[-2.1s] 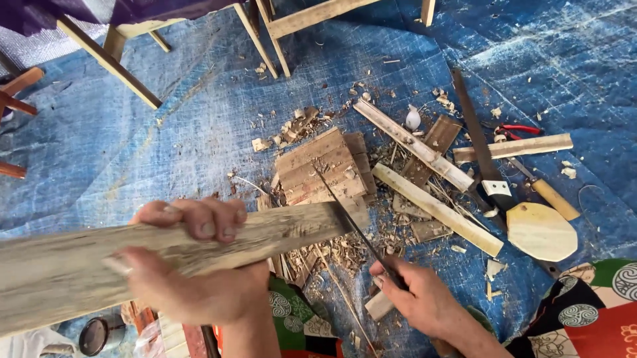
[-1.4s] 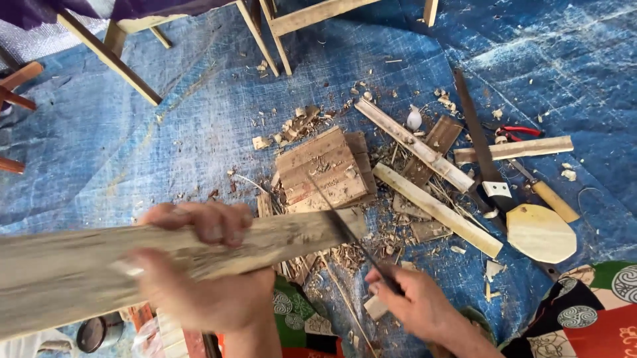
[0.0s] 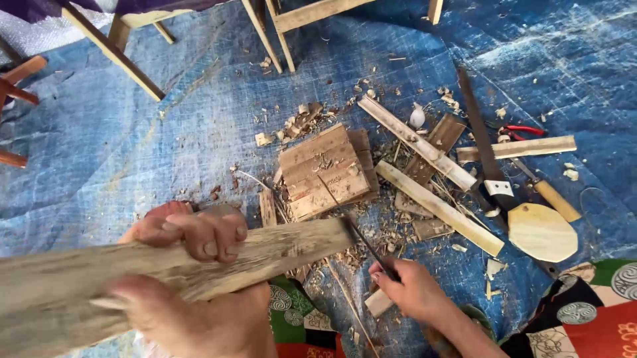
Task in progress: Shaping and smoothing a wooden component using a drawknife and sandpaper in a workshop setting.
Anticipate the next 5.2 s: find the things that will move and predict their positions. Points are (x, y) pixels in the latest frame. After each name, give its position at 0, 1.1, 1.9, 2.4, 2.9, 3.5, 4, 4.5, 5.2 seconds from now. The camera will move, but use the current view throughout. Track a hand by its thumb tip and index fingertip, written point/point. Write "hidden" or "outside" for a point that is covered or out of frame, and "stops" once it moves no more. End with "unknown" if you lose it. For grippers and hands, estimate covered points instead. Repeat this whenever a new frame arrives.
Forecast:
long pale wooden plank: (169, 278) (197, 281) (213, 269) (198, 247) (211, 228) (195, 214) (165, 195) (185, 217) (162, 222)
hooked billhook knife with wooden handle: (383, 268) (383, 272) (380, 282) (412, 265) (413, 284) (401, 274) (400, 271) (404, 273) (397, 249)
left hand: (98, 271)/(172, 249) (30, 351)/(62, 296) (99, 302)/(156, 266) (34, 277)/(77, 232) (113, 219)/(131, 198) (135, 203)/(161, 187) (193, 177)/(178, 185) (129, 202)/(146, 191) (141, 206)/(135, 176)
right hand: (376, 278)/(371, 279) (379, 287)/(372, 286) (373, 296)/(368, 297) (401, 276)/(398, 274) (392, 289)/(392, 288) (391, 290)/(390, 283) (393, 288)/(393, 283) (398, 288)/(394, 279) (379, 264)/(378, 257)

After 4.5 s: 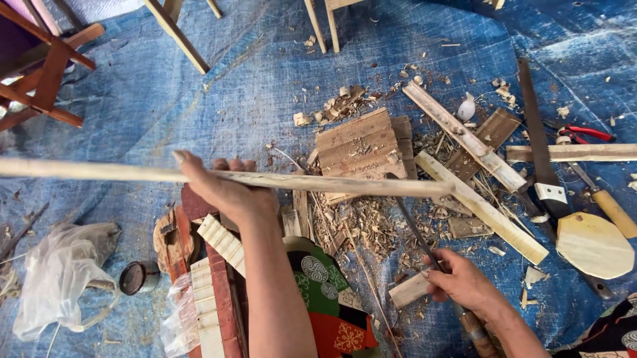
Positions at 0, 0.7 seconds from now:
long pale wooden plank: (224, 178) (204, 179)
hooked billhook knife with wooden handle: (433, 261) (431, 236)
left hand: (174, 156)/(188, 148) (186, 161)/(181, 131)
right hand: (425, 274)/(421, 265) (410, 248)/(410, 241)

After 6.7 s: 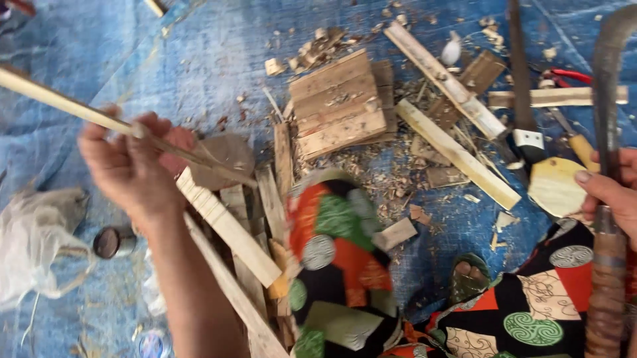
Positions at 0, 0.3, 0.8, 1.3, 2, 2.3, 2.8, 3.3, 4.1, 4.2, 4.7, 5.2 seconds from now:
hooked billhook knife with wooden handle: (608, 169) (619, 200) (557, 221) (428, 162) (400, 183) (398, 185) (390, 186) (382, 176) (377, 172) (378, 165) (383, 164) (390, 169)
thin narrow wooden strip: (129, 129) (280, 78) (360, 117) (361, 135) (371, 144) (370, 146) (365, 148) (356, 139) (344, 122) (346, 126) (352, 120) (354, 120)
left hand: (138, 122)/(109, 110) (309, 88)/(304, 72) (369, 128)/(372, 121) (367, 143)/(374, 125) (367, 156)/(381, 132) (368, 157)/(380, 136) (364, 156)/(375, 140) (359, 147)/(368, 131) (344, 130)/(354, 115) (343, 133)/(353, 128) (345, 131)/(359, 106) (355, 127)/(363, 129)
right hand: (584, 178)/(596, 156) (594, 201)/(605, 181) (546, 224)/(542, 221) (404, 172)/(396, 106) (384, 202)/(383, 139) (381, 200)/(382, 144) (375, 205)/(375, 144) (366, 197)/(364, 131) (355, 174)/(352, 110) (355, 177)/(350, 114) (364, 178)/(355, 107) (361, 168)/(359, 109)

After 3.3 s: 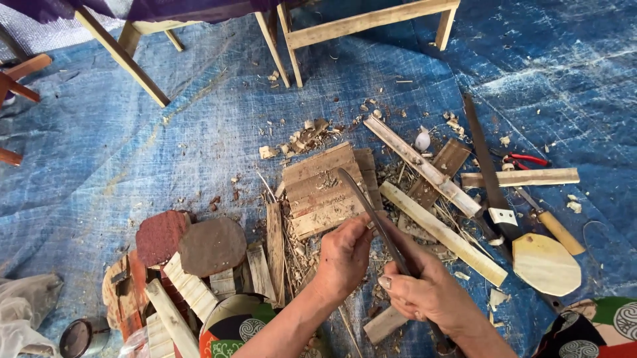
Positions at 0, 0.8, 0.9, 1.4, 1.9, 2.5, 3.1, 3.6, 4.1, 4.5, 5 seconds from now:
hooked billhook knife with wooden handle: (400, 263) (394, 257) (394, 251) (401, 251) (407, 255) (409, 254) (397, 247) (393, 247) (413, 243) (405, 244) (404, 240)
thin narrow wooden strip: (369, 225) (354, 207) (356, 210) (363, 206) (362, 204) (317, 175) (358, 166) (351, 160) (282, 149) (274, 153) (270, 157)
left hand: (372, 231)/(381, 217) (354, 213)/(363, 200) (354, 216)/(363, 212) (357, 216)/(369, 194) (363, 210)/(370, 211) (312, 176)/(315, 168) (355, 144)/(364, 168) (350, 153)/(361, 156) (272, 146)/(296, 142) (257, 148)/(283, 144) (253, 155)/(277, 152)
right hand: (387, 285)/(377, 217) (373, 260)/(363, 197) (373, 264)/(362, 201) (385, 267)/(368, 196) (379, 255)/(370, 197) (381, 251)/(370, 193) (375, 260)/(370, 196) (379, 263)/(373, 206) (399, 266)/(391, 203) (387, 257)/(379, 196) (386, 251)/(378, 196)

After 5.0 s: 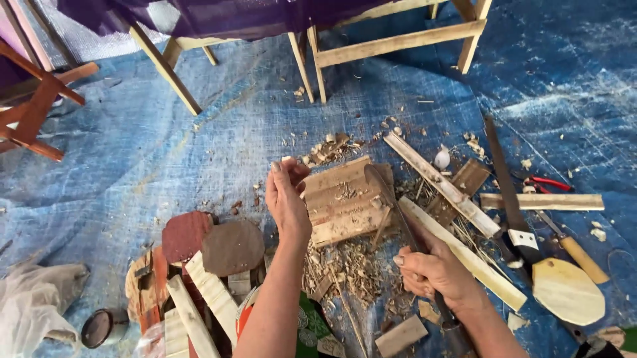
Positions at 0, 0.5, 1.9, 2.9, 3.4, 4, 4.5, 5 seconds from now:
hooked billhook knife with wooden handle: (418, 257) (423, 263) (421, 273) (421, 292) (410, 287) (415, 288) (408, 284) (403, 290)
thin narrow wooden strip: (291, 169) (309, 170) (378, 187) (377, 190) (367, 203) (383, 205) (372, 203) (361, 203)
left hand: (275, 166)/(297, 164) (308, 171)/(315, 172) (374, 152)/(382, 180) (375, 166)/(377, 193) (359, 168)/(367, 193) (389, 191)/(387, 184) (372, 193)/(373, 187) (357, 184)/(359, 177)
right hand: (401, 266)/(393, 212) (401, 261)/(391, 209) (390, 263)/(384, 212) (384, 257)/(384, 217) (380, 259)/(380, 222) (391, 248)/(393, 239) (384, 271)/(382, 270) (386, 278)/(380, 277)

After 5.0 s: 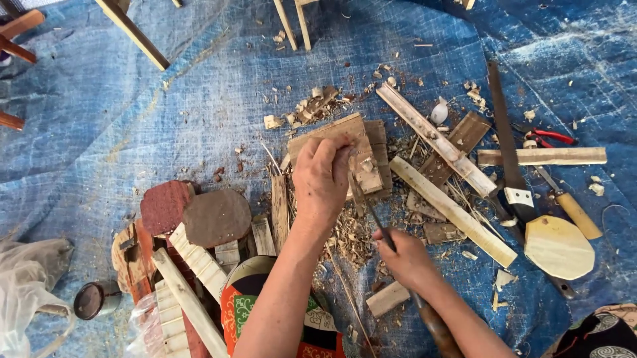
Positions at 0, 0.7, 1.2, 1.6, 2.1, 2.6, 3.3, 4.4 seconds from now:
hooked billhook knife with wooden handle: (396, 254) (395, 252) (400, 249) (396, 257) (399, 255) (407, 253) (402, 266) (406, 270)
thin narrow wooden strip: (351, 167) (349, 167) (348, 167) (345, 168) (343, 168) (347, 166) (356, 181) (355, 168)
square wooden chopping board: (334, 159) (334, 159) (334, 159) (334, 159) (334, 159) (334, 159) (334, 159) (343, 143)
left hand: (347, 146)/(349, 138) (351, 147)/(352, 144) (348, 152)/(352, 146) (349, 147)/(349, 144) (350, 148)/(351, 146) (353, 155)/(353, 151) (365, 159)/(371, 146) (321, 181)/(317, 178)
right hand: (379, 242)/(374, 241) (376, 243)/(373, 238) (383, 252)/(375, 234) (383, 249)/(377, 244) (379, 252)/(374, 242) (392, 259)/(381, 237) (392, 269)/(386, 261) (434, 321)/(431, 291)

